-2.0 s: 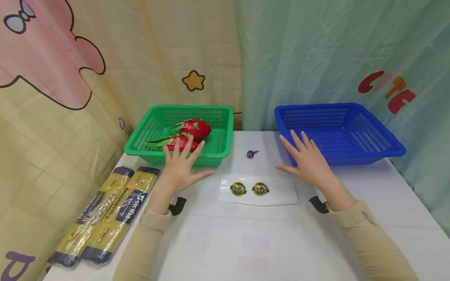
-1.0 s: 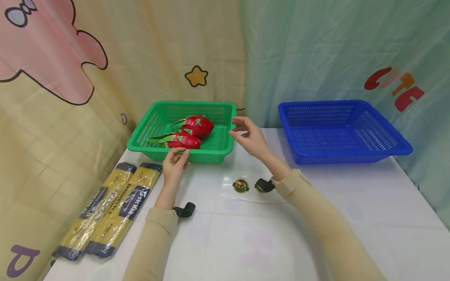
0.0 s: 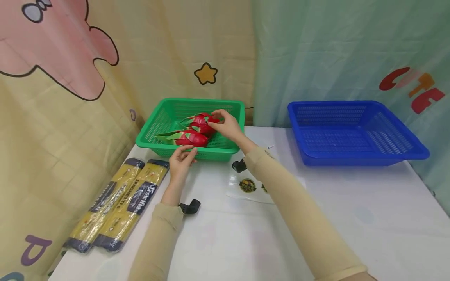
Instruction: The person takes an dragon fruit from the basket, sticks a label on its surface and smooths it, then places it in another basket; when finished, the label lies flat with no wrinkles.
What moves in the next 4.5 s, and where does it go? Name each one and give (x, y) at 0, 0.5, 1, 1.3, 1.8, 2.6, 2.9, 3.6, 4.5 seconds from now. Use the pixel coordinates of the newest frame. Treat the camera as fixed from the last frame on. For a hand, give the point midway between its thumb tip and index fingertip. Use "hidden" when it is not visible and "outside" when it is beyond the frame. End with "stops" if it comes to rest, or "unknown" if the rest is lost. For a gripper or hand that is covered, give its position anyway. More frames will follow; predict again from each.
red dragon fruit: (204, 124) (202, 124) (202, 124) (202, 124) (205, 126) (216, 120) (227, 120) (254, 176) (262, 203)
left hand: (192, 148) (192, 148) (192, 147) (192, 148) (192, 148) (192, 148) (190, 145) (249, 180) (257, 199)
right hand: (208, 117) (205, 118) (203, 120) (204, 121) (206, 124) (217, 108) (232, 106) (263, 161) (273, 205)

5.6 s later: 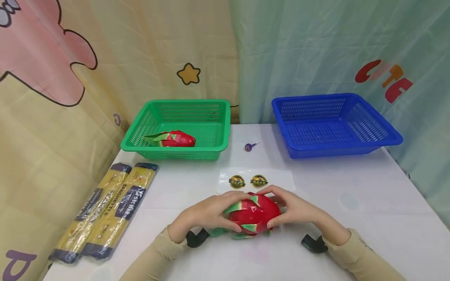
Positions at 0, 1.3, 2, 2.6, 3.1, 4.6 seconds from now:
red dragon fruit: (252, 214) (253, 215) (253, 215) (253, 215) (253, 215) (251, 202)
round black and gold sticker: (259, 181) (259, 181) (259, 181) (259, 181) (266, 173) (257, 202)
left hand: (246, 215) (216, 177) (221, 185) (221, 185) (230, 187) (256, 198)
right hand: (261, 209) (266, 174) (265, 177) (264, 180) (270, 174) (255, 199)

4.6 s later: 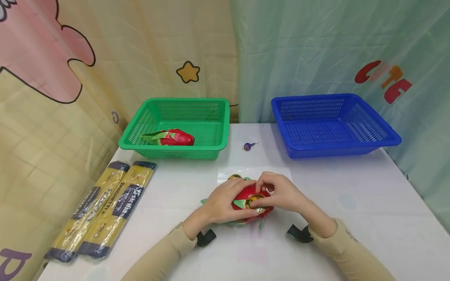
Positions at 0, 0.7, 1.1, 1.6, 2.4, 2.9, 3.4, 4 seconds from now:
left hand: (255, 198) (255, 194) (255, 194) (250, 188) (242, 185) (244, 186) (252, 197) (244, 186)
right hand: (255, 199) (246, 190) (248, 189) (252, 186) (251, 189) (254, 185) (248, 189) (248, 186)

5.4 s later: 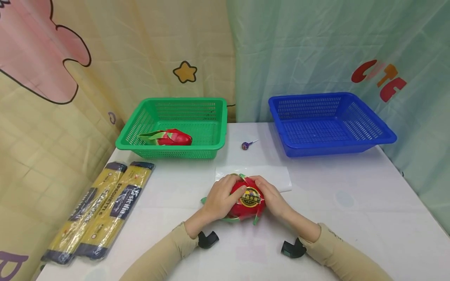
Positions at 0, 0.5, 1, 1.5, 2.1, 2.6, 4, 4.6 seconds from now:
red dragon fruit: (245, 198) (243, 198) (244, 198) (246, 200) (270, 210) (315, 125) (305, 130) (305, 131)
round black and gold sticker: (250, 197) (250, 196) (250, 196) (252, 199) (283, 207) (331, 128) (310, 130) (308, 131)
left hand: (243, 185) (242, 184) (241, 183) (248, 198) (243, 184) (269, 160) (273, 148) (196, 155)
right hand: (250, 181) (246, 184) (245, 187) (249, 194) (280, 198) (332, 122) (311, 120) (253, 109)

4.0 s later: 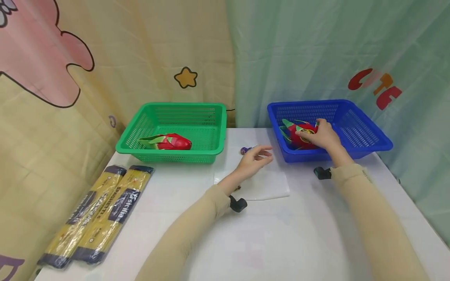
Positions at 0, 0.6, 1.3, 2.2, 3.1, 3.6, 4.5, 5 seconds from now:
red dragon fruit: (174, 142) (174, 142) (174, 142) (172, 142) (178, 140) (192, 129) (240, 204) (241, 210)
left hand: (271, 153) (195, 159) (177, 153) (178, 153) (177, 153) (178, 153) (238, 205) (239, 212)
right hand: (309, 125) (252, 114) (182, 131) (172, 137) (175, 142) (193, 118) (247, 189) (253, 207)

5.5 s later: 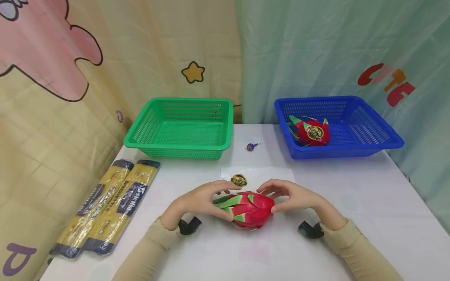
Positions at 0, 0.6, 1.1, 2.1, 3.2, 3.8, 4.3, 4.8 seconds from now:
red dragon fruit: (248, 210) (248, 210) (248, 210) (248, 210) (246, 194) stops
round black and gold sticker: (239, 180) (239, 180) (239, 180) (246, 168) (255, 189) (255, 190) (258, 193) (254, 195)
left hand: (235, 204) (217, 179) (220, 182) (222, 181) (242, 186) (243, 188) (248, 188) (254, 190)
right hand: (264, 200) (251, 171) (243, 176) (251, 167) (254, 184) (252, 186) (252, 186) (247, 185)

